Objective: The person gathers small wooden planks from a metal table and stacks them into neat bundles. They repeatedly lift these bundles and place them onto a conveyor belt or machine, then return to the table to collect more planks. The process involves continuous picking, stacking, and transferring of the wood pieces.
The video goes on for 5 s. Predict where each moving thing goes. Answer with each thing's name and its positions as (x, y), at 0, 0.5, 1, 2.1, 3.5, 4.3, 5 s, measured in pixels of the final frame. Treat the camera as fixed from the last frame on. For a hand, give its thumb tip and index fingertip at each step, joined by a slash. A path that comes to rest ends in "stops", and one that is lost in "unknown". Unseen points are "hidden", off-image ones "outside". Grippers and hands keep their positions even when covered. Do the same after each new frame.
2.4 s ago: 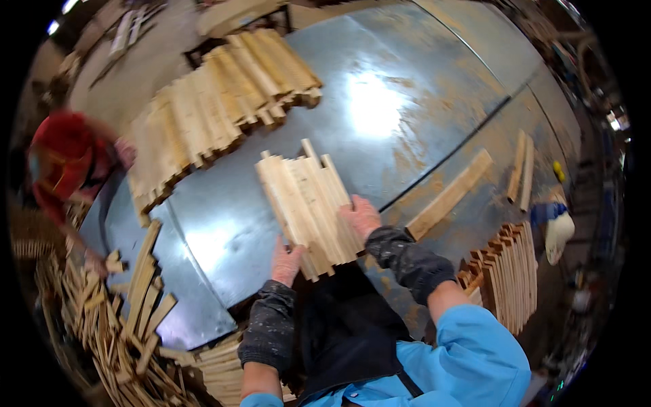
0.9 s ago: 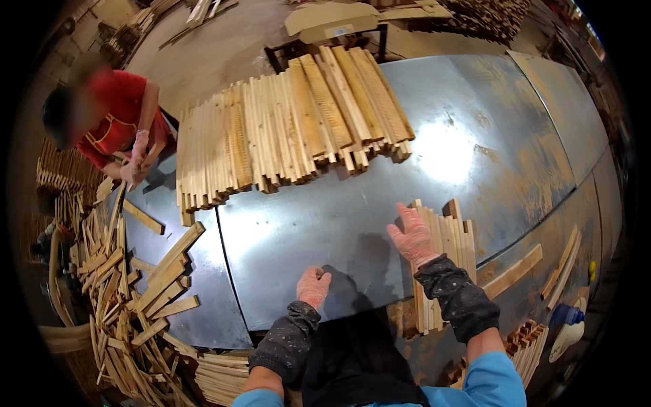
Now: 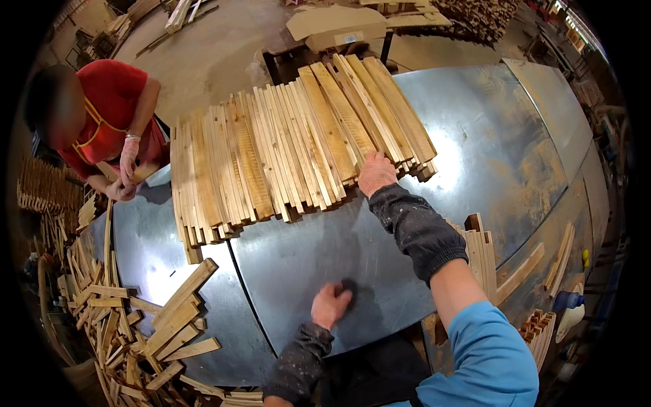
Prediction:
bundle of long yellowish planks: hidden (332, 121) (319, 152) (302, 153) (305, 180) (306, 191) (301, 180)
left hand: (351, 291)/(341, 287) (352, 175)/(325, 157) (325, 229)/(310, 210) (316, 228)/(303, 218) (330, 227)/(323, 221) (314, 228)/(296, 219) (265, 199)/(233, 187)
right hand: (366, 171)/(374, 154) (360, 172)/(372, 147) (351, 205)/(360, 180) (342, 203)/(356, 181) (381, 200)/(382, 193) (327, 273)/(325, 248) (409, 155)/(422, 133)

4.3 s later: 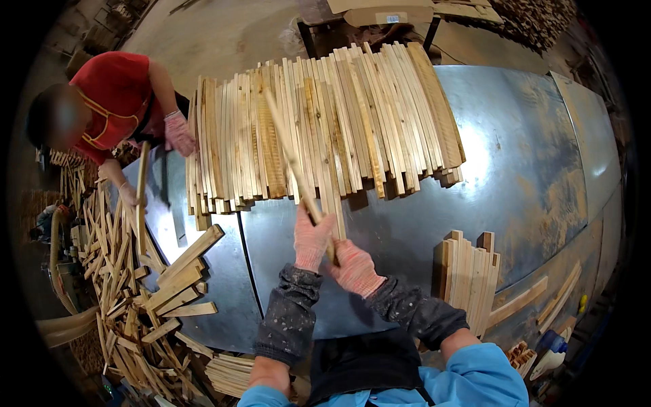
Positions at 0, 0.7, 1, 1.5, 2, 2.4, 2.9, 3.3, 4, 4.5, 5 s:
bundle of long yellowish planks: (323, 173) (321, 161) (321, 161) (321, 161) (328, 158) (329, 158) (329, 161) (337, 158) (332, 265) outside outside
bundle of long pale planks: hidden (269, 137) (269, 140) (276, 174) (290, 172) (291, 172) (310, 168) (314, 166) (268, 299) outside outside
left hand: (324, 216)/(308, 202) (281, 176)/(250, 160) (279, 181)/(257, 165) (295, 214)/(278, 194) (309, 217)/(294, 193) (312, 216)/(296, 192) (336, 214)/(314, 192) (335, 220)/(319, 194) (314, 350)/(287, 323) outside outside
right hand: (328, 263)/(331, 238) (437, 154)/(455, 134) (432, 157)/(439, 146) (398, 201)/(405, 188) (338, 215)/(351, 198) (374, 173)/(388, 154) (346, 202)/(364, 182) (334, 199)/(367, 170) (384, 297)/(381, 261) (293, 403)/(267, 385) outside

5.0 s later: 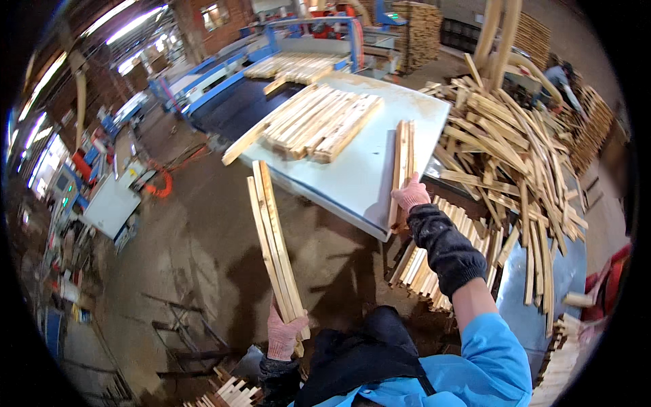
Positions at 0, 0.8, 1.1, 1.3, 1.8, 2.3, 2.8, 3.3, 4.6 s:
bundle of long yellowish planks: (404, 171) (350, 140) (350, 140) (350, 140) (350, 140) (350, 140) (350, 140) (350, 140) hidden
bundle of long pale planks: (277, 249) (235, 257) (252, 292) (246, 321) outside outside outside hidden hidden
left hand: (309, 315)/(285, 291) (286, 289)/(253, 288) (297, 332)/(264, 321) (293, 364)/(260, 352) outside outside outside (226, 392)/(194, 391) (439, 324)/(449, 309)
right hand: (399, 193)/(418, 177) (349, 169)/(356, 160) (260, 276)/(255, 274) (237, 312)/(238, 309) (252, 399)/(255, 398) (269, 344)/(275, 348) (277, 349)/(281, 348) (295, 326)/(292, 326) (434, 369)/(432, 366)

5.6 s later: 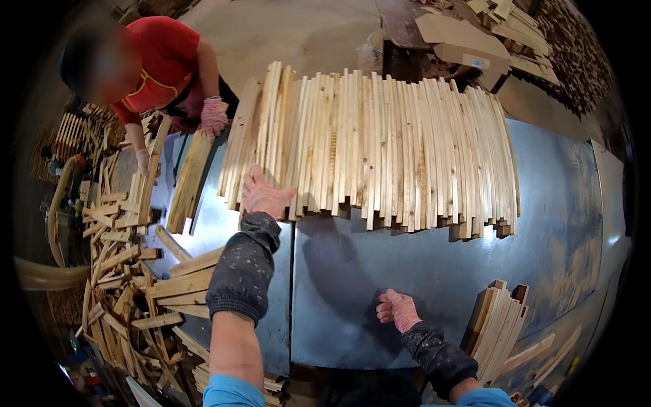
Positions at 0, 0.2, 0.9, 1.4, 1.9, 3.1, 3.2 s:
bundle of long brown-faced planks: (270, 122) (286, 118) (428, 186) (457, 209) (464, 219) (457, 209) (456, 208)
left hand: (290, 192)/(252, 167) (287, 184)/(253, 159) (380, 263)/(365, 227) (401, 266)/(392, 248) (419, 265)/(394, 240) (393, 262)/(386, 235) (388, 256)/(380, 231)
right hand: (389, 290)/(381, 300) (387, 293)/(378, 302) (377, 252)/(381, 236) (416, 259)/(401, 255) (417, 273)/(399, 266) (388, 269)/(397, 246) (386, 270)/(395, 247)

